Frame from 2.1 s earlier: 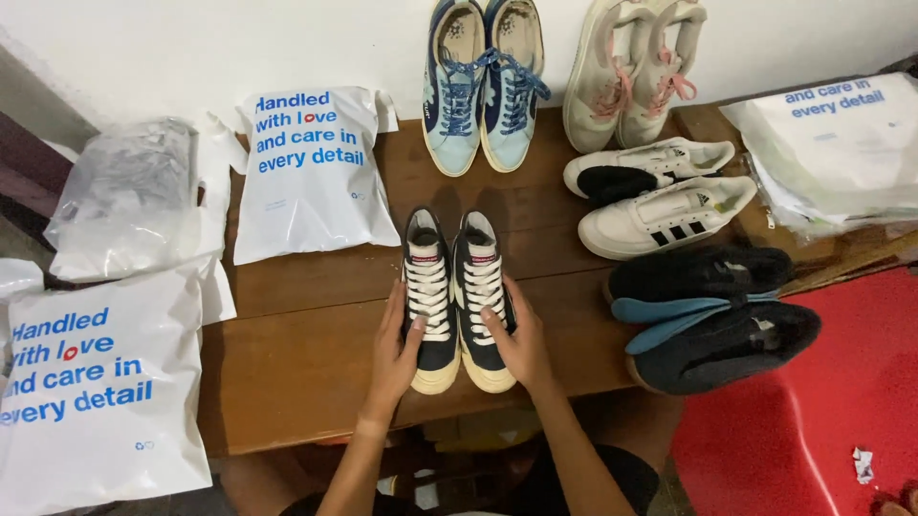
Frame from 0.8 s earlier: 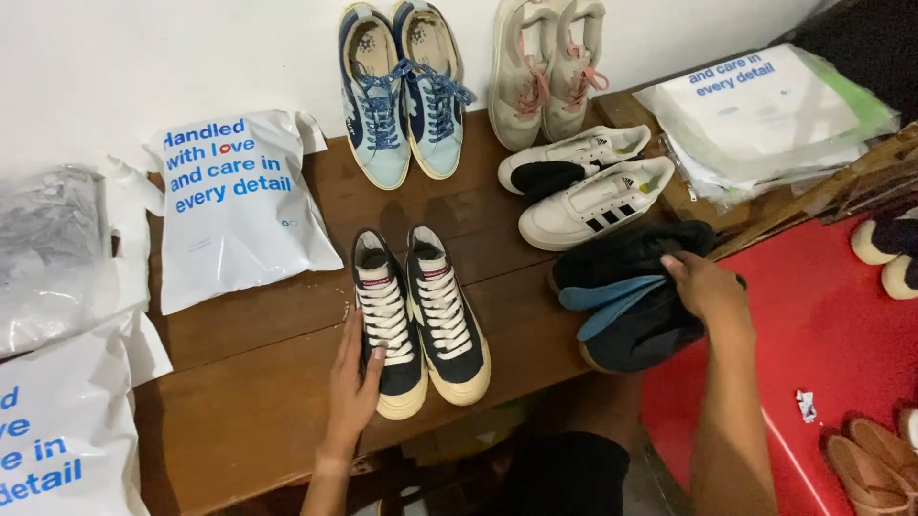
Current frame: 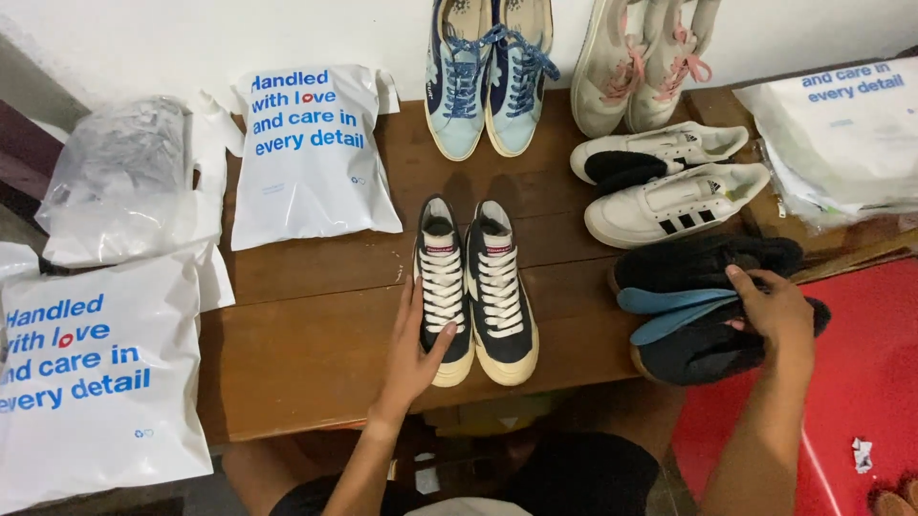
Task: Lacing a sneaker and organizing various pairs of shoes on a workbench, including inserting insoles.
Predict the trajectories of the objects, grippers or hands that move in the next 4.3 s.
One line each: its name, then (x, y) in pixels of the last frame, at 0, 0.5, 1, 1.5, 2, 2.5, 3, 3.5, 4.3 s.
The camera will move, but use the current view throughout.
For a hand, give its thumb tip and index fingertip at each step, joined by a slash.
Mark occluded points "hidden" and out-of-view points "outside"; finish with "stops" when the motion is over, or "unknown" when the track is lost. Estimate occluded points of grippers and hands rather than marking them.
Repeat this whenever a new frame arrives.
pair of black high-top sneakers with white laces: (473, 291) (527, 284) stops
pair of white sneakers with black stripes: (668, 182) (668, 182) (668, 182) (668, 182) (668, 182) (668, 182) (661, 184) (661, 187) (673, 234)
black suede sneaker: (700, 264) (700, 266) (740, 260) (356, 363) (280, 334) (272, 318) (274, 332) stops
black suede sneaker: (717, 344) (713, 343) (761, 365) (485, 371) (366, 326) (361, 320) stops
black and blue insole: (677, 300) (674, 300) (702, 319) (415, 379) (317, 350) stops
black and blue insole: (681, 317) (679, 318) (709, 348) (440, 406) (340, 355) (331, 349) stops
left hand: (451, 326)/(419, 278) (504, 319)/(469, 268) (466, 322)/(443, 280) (242, 377)/(225, 336) (274, 372)/(249, 337) (291, 377)/(255, 342) (459, 359)/(438, 323) (467, 370)/(454, 329) (468, 369)/(460, 332)
right hand: (729, 266)/(732, 279) (729, 266)/(731, 281) (782, 274)/(797, 281) (378, 338)/(394, 307) (275, 316)/(291, 285) (342, 297)/(340, 248) (697, 132)/(735, 133) (682, 127)/(704, 154) (697, 182)/(735, 212)

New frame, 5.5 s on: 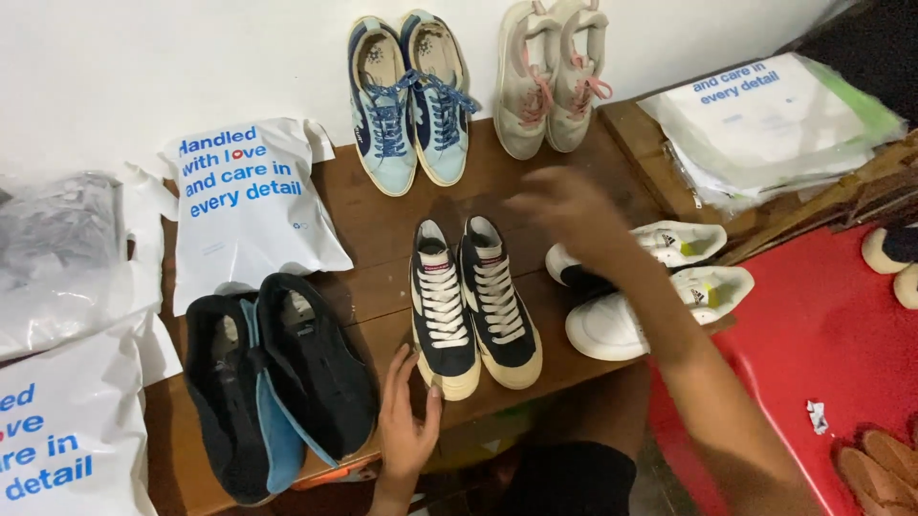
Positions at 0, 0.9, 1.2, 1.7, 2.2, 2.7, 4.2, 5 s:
pair of black high-top sneakers with white laces: (470, 305) (495, 198) (551, 179) (592, 179) (585, 184) (606, 174) (594, 173) (583, 178)
left hand: (432, 386)/(417, 354) (431, 382)/(413, 349) (434, 383)/(418, 348) (437, 383)/(421, 348) (436, 384)/(423, 351) (436, 386)/(423, 351) (433, 385)/(421, 351) (228, 425)/(216, 402)
right hand: (544, 213)/(511, 200) (549, 149)/(533, 146) (615, 147)/(600, 134) (646, 158)/(640, 147) (557, 153)/(577, 133) (517, 194)/(533, 155) (596, 205)/(556, 185) (396, 353)/(388, 306)

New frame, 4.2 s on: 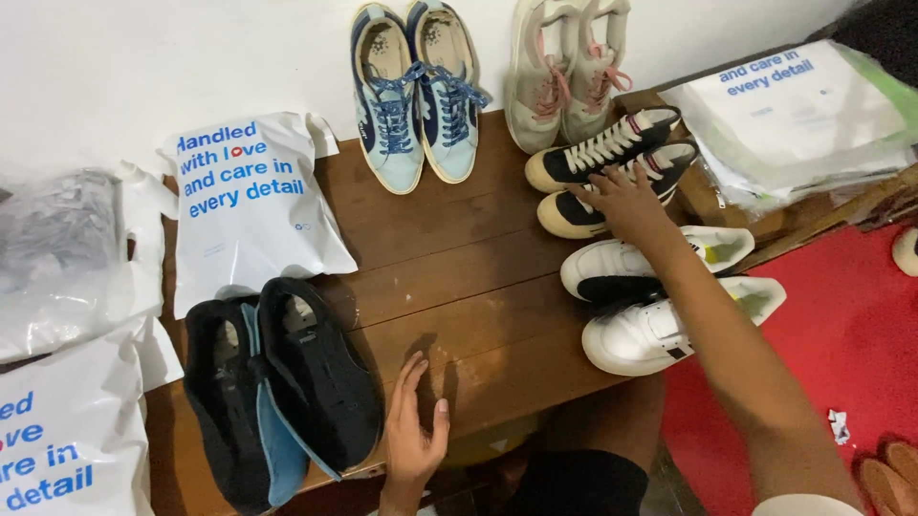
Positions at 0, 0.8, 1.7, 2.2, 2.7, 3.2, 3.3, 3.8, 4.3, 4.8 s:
black suede sneaker: (225, 404) (225, 404) (349, 386) (365, 364) (360, 369) (352, 375) (350, 375) (343, 378) (269, 415) (222, 435)
black suede sneaker: (320, 374) (320, 374) (433, 367) (442, 352) (439, 358) (439, 358) (439, 358) (426, 364) (332, 405) (302, 426)
black and blue insole: (273, 409) (273, 409) (383, 392) (398, 372) (399, 367) (517, 319) (510, 318) (514, 325) (514, 325) (510, 314)
black and blue insole: (290, 410) (290, 410) (402, 398) (416, 379) (415, 378) (514, 312) (506, 310) (511, 317) (511, 317) (510, 306)
left hand: (439, 398)/(427, 361) (228, 443)/(215, 419) (363, 398)/(316, 359) (375, 379)/(327, 346) (370, 377)/(322, 345) (374, 380)/(323, 348) (373, 382)/(323, 349) (356, 386)/(321, 349) (279, 420)/(247, 385) (258, 455)/(250, 429)
right hand: (612, 205)/(570, 183) (402, 364)/(394, 314) (443, 392)/(458, 339) (451, 365)/(468, 330) (403, 364)/(408, 319) (533, 317)/(533, 279) (526, 318)/(531, 281) (451, 360)/(466, 327) (368, 397)/(386, 352) (516, 343)/(551, 313)

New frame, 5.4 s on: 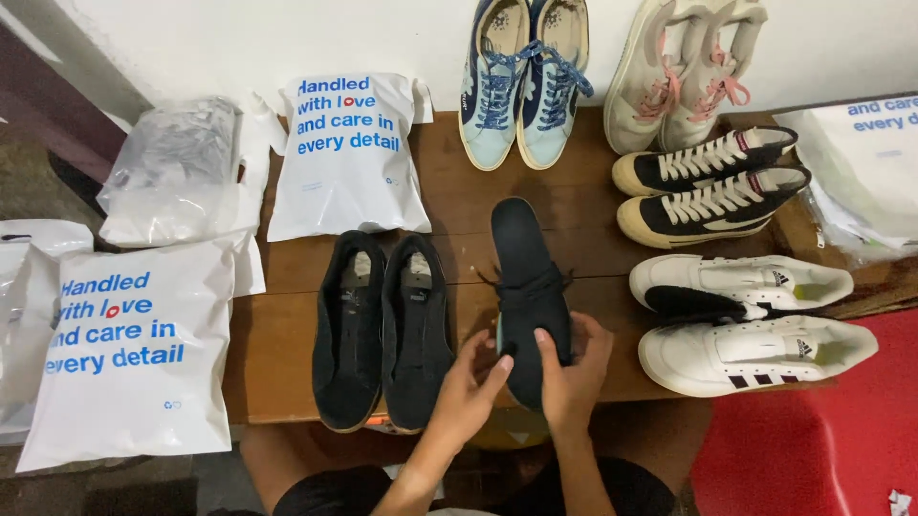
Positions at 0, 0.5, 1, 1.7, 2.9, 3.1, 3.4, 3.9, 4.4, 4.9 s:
black and blue insole: (526, 301) (489, 321) (475, 330) (460, 302) (443, 293) (445, 284) (430, 328) (411, 299) (395, 280) (341, 290)
black and blue insole: (531, 298) (493, 319) (484, 333) (470, 305) (453, 296) (456, 289) (434, 317) (423, 300) (408, 281) (367, 300)
black shoelace: (528, 287) (499, 311) (547, 341) (500, 326) (513, 347) stops
black shoelace: (528, 297) (494, 320) (456, 342) (436, 327) (421, 315) (428, 319) (414, 331) (374, 332) (435, 328) (585, 303)
left hand: (507, 360)/(487, 330) (473, 344)/(484, 309) (423, 368)/(452, 342) (420, 350)/(435, 315) (399, 341)/(408, 305) (393, 342)/(410, 301) (381, 354)/(409, 319) (377, 353)/(380, 314) (363, 337)/(369, 298) (340, 339)/(332, 314)
right hand: (544, 330)/(571, 316) (533, 351)/(541, 297) (605, 371)/(605, 358) (452, 375)/(460, 327) (445, 376)/(440, 318) (432, 375)/(427, 365) (537, 316)/(540, 321) (494, 314)/(487, 290) (481, 377)/(473, 386) (615, 269)/(631, 255)

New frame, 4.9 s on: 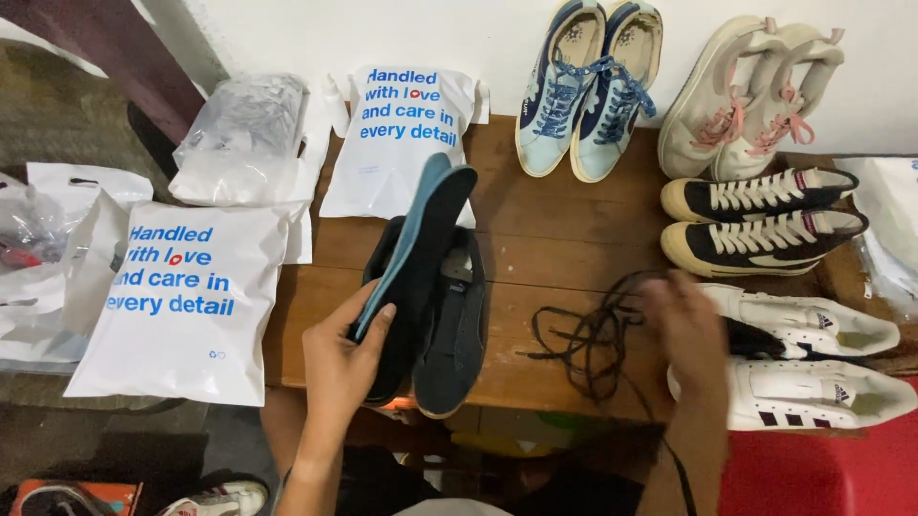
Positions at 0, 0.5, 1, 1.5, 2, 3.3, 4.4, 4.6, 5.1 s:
black suede sneaker: (377, 272) (377, 272) (377, 272) (390, 297) (378, 287) (355, 318) (334, 336) (325, 339) (324, 338)
black and blue insole: (399, 265) (398, 267) (501, 317) (545, 328) (527, 321) (538, 313) (430, 166) (393, 198) (393, 219)
black and blue insole: (419, 280) (426, 269) (510, 313) (546, 310) (528, 305) (595, 292) stops
black shoelace: (624, 315) (645, 258) (593, 231) stops
left hand: (390, 312)/(385, 288) (404, 304)/(397, 284) (490, 338)/(497, 317) (404, 335)/(357, 300) (386, 350)/(349, 287) (390, 281)/(395, 265) (365, 313)/(375, 297) stops
right hand: (660, 286)/(675, 275) (676, 214)/(661, 215) (522, 311)/(513, 276) (561, 307)/(580, 285) (555, 293)/(569, 290) (514, 291)/(564, 255) (433, 157)/(441, 142) (391, 186)/(394, 173) (410, 180)/(438, 133)

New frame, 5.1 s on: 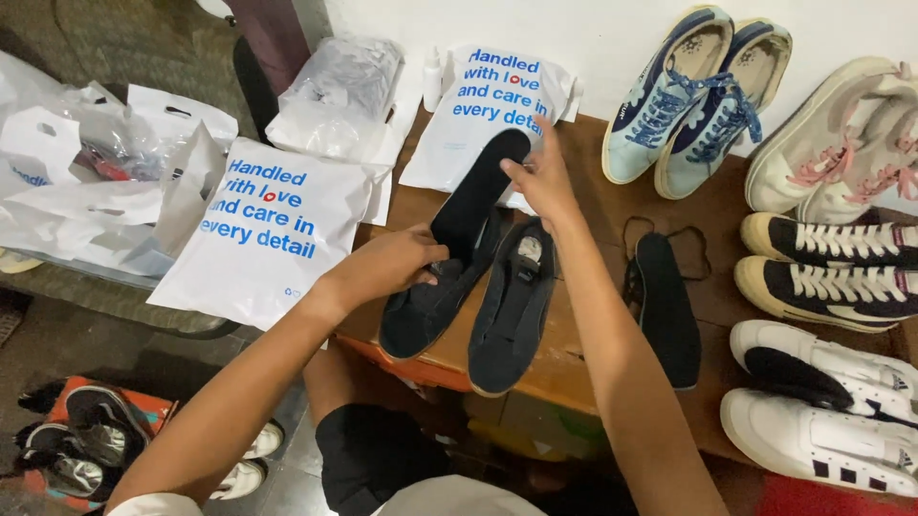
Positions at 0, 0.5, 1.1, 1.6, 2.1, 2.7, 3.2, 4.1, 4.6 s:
black suede sneaker: (430, 294) (431, 293) (431, 295) (431, 294) (441, 282) (451, 265) (497, 237) (672, 214) (670, 220)
black and blue insole: (476, 198) (485, 206) (485, 201) (476, 206) (480, 212) (487, 209) (550, 187) (739, 211) (733, 224)
black and blue insole: (667, 308) (667, 308) (667, 308) (667, 308) (667, 308) (667, 308) (680, 300) (680, 356) (676, 356)
left hand: (436, 282)/(444, 266) (443, 277)/(450, 260) (437, 283)/(443, 267) (437, 277)/(443, 263) (448, 266)/(449, 212) (456, 320)/(404, 248) (492, 294)/(455, 205) (631, 247)/(648, 177) (624, 250)/(651, 187)
right hand: (503, 163)/(537, 121) (525, 182)/(521, 158) (478, 204)/(446, 206) (474, 223)/(448, 226) (498, 203)/(491, 177) (558, 248)/(559, 229) (623, 257)/(644, 230) (614, 325)/(592, 295) (609, 324)/(589, 297)

